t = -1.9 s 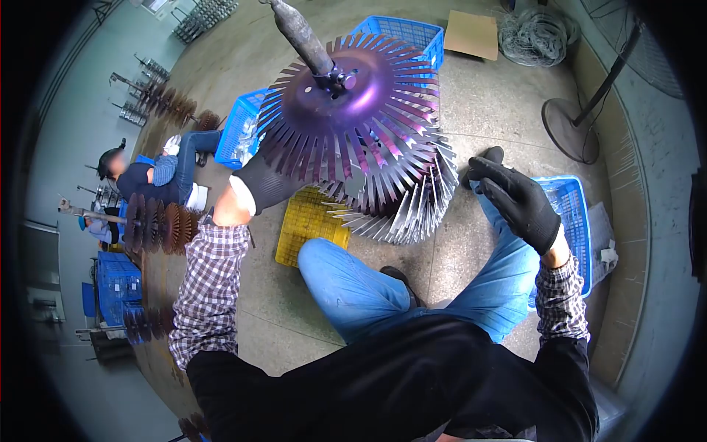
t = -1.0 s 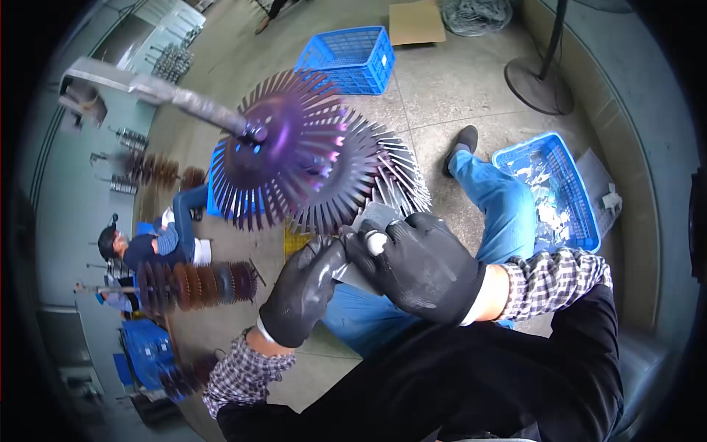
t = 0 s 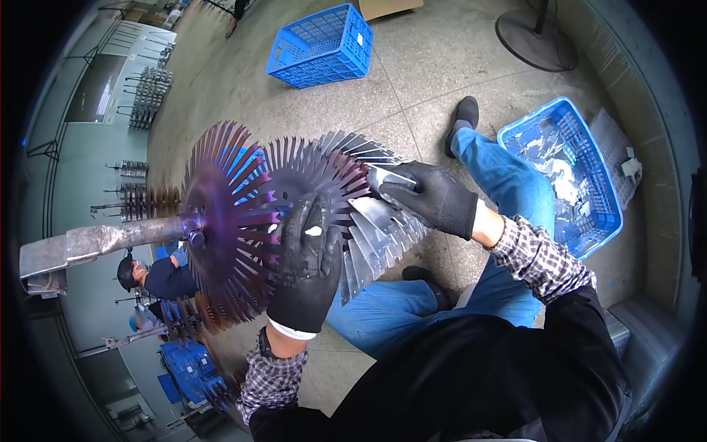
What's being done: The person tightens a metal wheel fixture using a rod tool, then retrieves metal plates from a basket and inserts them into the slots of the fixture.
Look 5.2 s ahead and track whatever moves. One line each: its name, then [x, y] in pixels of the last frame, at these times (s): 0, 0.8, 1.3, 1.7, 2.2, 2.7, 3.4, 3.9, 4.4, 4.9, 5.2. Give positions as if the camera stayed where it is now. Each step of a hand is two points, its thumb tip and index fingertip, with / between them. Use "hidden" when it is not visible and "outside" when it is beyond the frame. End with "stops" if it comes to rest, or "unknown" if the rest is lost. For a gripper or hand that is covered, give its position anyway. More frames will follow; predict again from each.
purple slotted metal wheel fixture: [274, 219] [268, 218] [268, 215] [266, 214] [263, 216] [263, 218] [281, 231] [283, 229] [357, 212] [359, 199] [351, 205]
flat metal plate: [387, 181] [383, 186] [377, 186] [376, 191] [373, 197] [372, 194] [385, 239] [385, 240] hidden hidden hidden
left hand: [335, 234]/[334, 196] [331, 230]/[328, 195] [328, 228]/[331, 197] [331, 228]/[342, 189] [329, 226]/[334, 179] [331, 233]/[345, 194] [342, 257]/[365, 232] [340, 263]/[352, 232] [323, 249]/[337, 222] [325, 244]/[333, 217] [318, 242]/[328, 215]
right hand: [391, 194]/[393, 184] [390, 200]/[384, 182] [386, 202]/[376, 184] [385, 202]/[372, 186] [382, 207]/[365, 186] [390, 209]/[371, 187] [403, 253]/[391, 220] [402, 254]/[390, 228] [583, 207]/[589, 195] [559, 218]/[567, 213] [575, 207]/[581, 210]

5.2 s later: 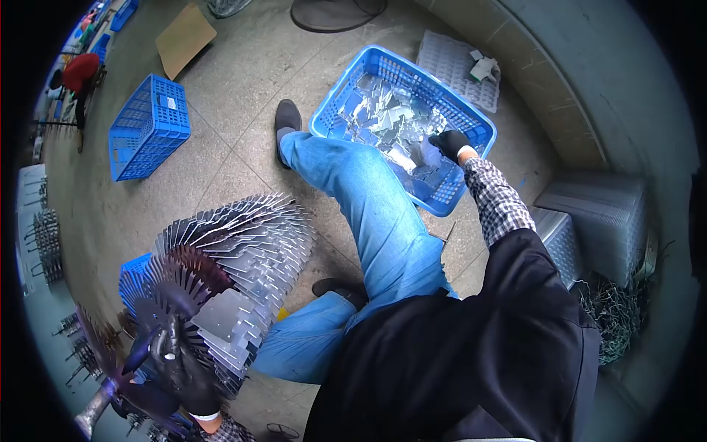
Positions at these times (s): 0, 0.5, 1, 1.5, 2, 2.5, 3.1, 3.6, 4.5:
purple slotted metal wheel fixture: [188, 303] [175, 333] [150, 369] [150, 369] [151, 361] [150, 363] [149, 352] stops
flat metal plate: [430, 151] [397, 123] [194, 336] [211, 308] [222, 281] [220, 288] [214, 289] [212, 298] [211, 305]
left hand: [184, 347]/[175, 324] [183, 357]/[170, 332] [196, 354]/[191, 345] [194, 349]/[192, 341] [194, 350]/[176, 330] [196, 352]/[176, 328] [201, 346]/[184, 316] stops
right hand: [435, 143]/[444, 141] [418, 113]/[410, 108] [212, 337]/[181, 300] [225, 309]/[193, 293] [231, 292]/[237, 281] [229, 298]/[233, 287] [226, 303]/[227, 290] [223, 306]/[219, 297] [226, 309]/[204, 298]

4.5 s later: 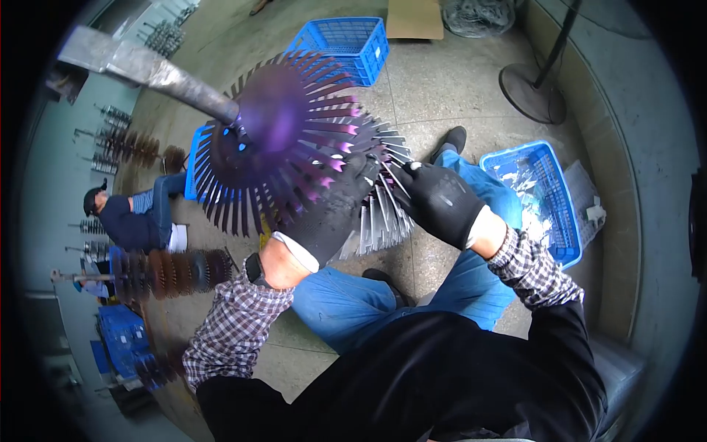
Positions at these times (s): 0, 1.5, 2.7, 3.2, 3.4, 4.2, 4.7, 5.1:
purple slotted metal wheel fixture: [298, 152] [357, 160] [306, 153] stops
flat metal plate: hidden [526, 235] [418, 175] [423, 203] [422, 205] [527, 179] [478, 188] [505, 278]
flat metal plate: hidden hidden [392, 183] [395, 187] [396, 189] [401, 196] [429, 234] [435, 308]
left hand: [343, 202]/[373, 169] [335, 190]/[360, 166] [387, 200]/[384, 157] [389, 199]/[398, 178] [399, 203]/[405, 177] [390, 184]/[397, 141] [406, 218]/[421, 183] [429, 295]/[457, 266]
right hand: [405, 196]/[397, 172] [529, 242]/[532, 242] [450, 207]/[435, 188] [450, 217]/[431, 192] [448, 223]/[428, 201] [510, 219]/[509, 192] [488, 224]/[471, 188] [493, 272]/[472, 245]

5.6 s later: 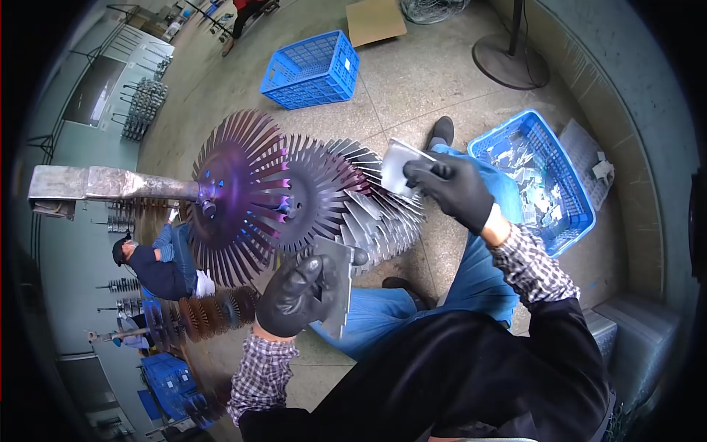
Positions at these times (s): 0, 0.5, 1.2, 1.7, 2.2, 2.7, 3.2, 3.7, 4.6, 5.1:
purple slotted metal wheel fixture: [276, 201] [276, 201] [272, 200] [273, 199] [271, 199] [264, 204] [265, 202] [261, 204] [269, 201] [269, 201]
flat metal plate: [402, 169] [379, 180] [374, 182] [377, 183] [376, 185] [367, 183] [365, 186] [364, 189] hidden hidden
flat metal plate: [330, 285] [326, 269] [338, 254] [340, 254] [340, 249] [345, 248] [355, 245] [356, 247] [360, 247] [370, 198]
left hand: [323, 272]/[328, 266] [310, 266]/[319, 241] [322, 253]/[326, 220] [323, 249]/[326, 218] [325, 236]/[329, 218] [343, 228]/[337, 222] [350, 222]/[341, 223] [350, 226]/[342, 219] [341, 211]/[347, 189] [343, 220]/[353, 193]
right hand: [414, 173]/[413, 175] [390, 187]/[390, 178] [388, 193]/[385, 178] [391, 194]/[389, 180] [383, 198]/[377, 182] [378, 195]/[365, 179] [374, 197]/[356, 177] [376, 201]/[354, 177] [385, 222]/[349, 193] [399, 207]/[385, 184]

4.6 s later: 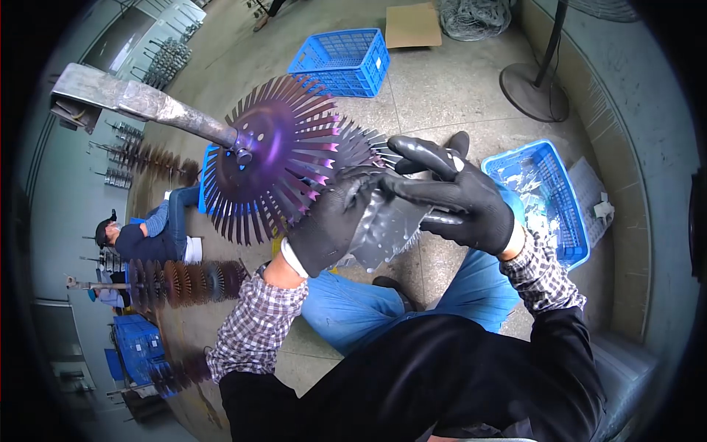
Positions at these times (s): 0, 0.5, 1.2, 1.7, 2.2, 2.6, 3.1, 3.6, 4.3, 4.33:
flat metal plate: [387, 227] [407, 181] [410, 156] [403, 157] [397, 161] [398, 160] [395, 161] [393, 164] hidden hidden
left hand: [372, 190]/[378, 171] [375, 198]/[389, 174] [350, 185]/[359, 154] [354, 185]/[360, 152] [352, 185]/[359, 154] [340, 197]/[342, 173] [347, 183]/[353, 152] [355, 190]/[360, 158] [346, 206]/[368, 179] [347, 207]/[370, 181]
right hand: [418, 206]/[397, 168] [433, 194]/[424, 171] [418, 160]/[416, 164] [411, 165]/[409, 158] [409, 175]/[402, 158] [405, 172]/[395, 157] [403, 174]/[391, 157] [401, 178]/[386, 158] [410, 205]/[396, 182] [410, 207]/[397, 183]

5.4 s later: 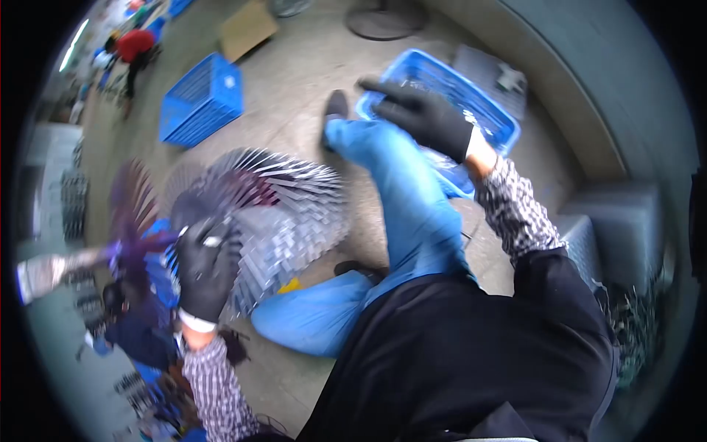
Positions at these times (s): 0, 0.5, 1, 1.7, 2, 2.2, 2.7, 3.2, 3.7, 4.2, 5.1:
purple slotted metal wheel fixture: [204, 234] [230, 218] [228, 221] [217, 223] [204, 230] [190, 234] [176, 238] stops
flat metal plate: hidden hidden hidden [464, 127] [423, 96] [330, 154] [252, 252] [243, 225] [265, 135] [280, 190] [273, 194]
flat metal plate: hidden hidden hidden hidden hidden hidden [249, 293] [247, 289] [251, 289] [258, 288] [253, 273]
left hand: [228, 255]/[229, 222] [218, 252]/[220, 226] [212, 261]/[213, 239] [225, 249]/[230, 219] [220, 246]/[213, 213] [226, 247]/[217, 208] [241, 288]/[233, 254] [249, 299]/[250, 261] [232, 284]/[243, 263] [235, 298]/[242, 271] [241, 288]/[241, 272]
right hand: [384, 115]/[369, 90] [471, 142]/[477, 136] [437, 155]/[443, 147] [471, 129]/[470, 136] [447, 104]/[447, 111] [364, 146]/[367, 144] [251, 238]/[256, 222] [253, 191]/[249, 186] [292, 134]/[291, 140] [289, 195]/[287, 187] [283, 203]/[278, 194]

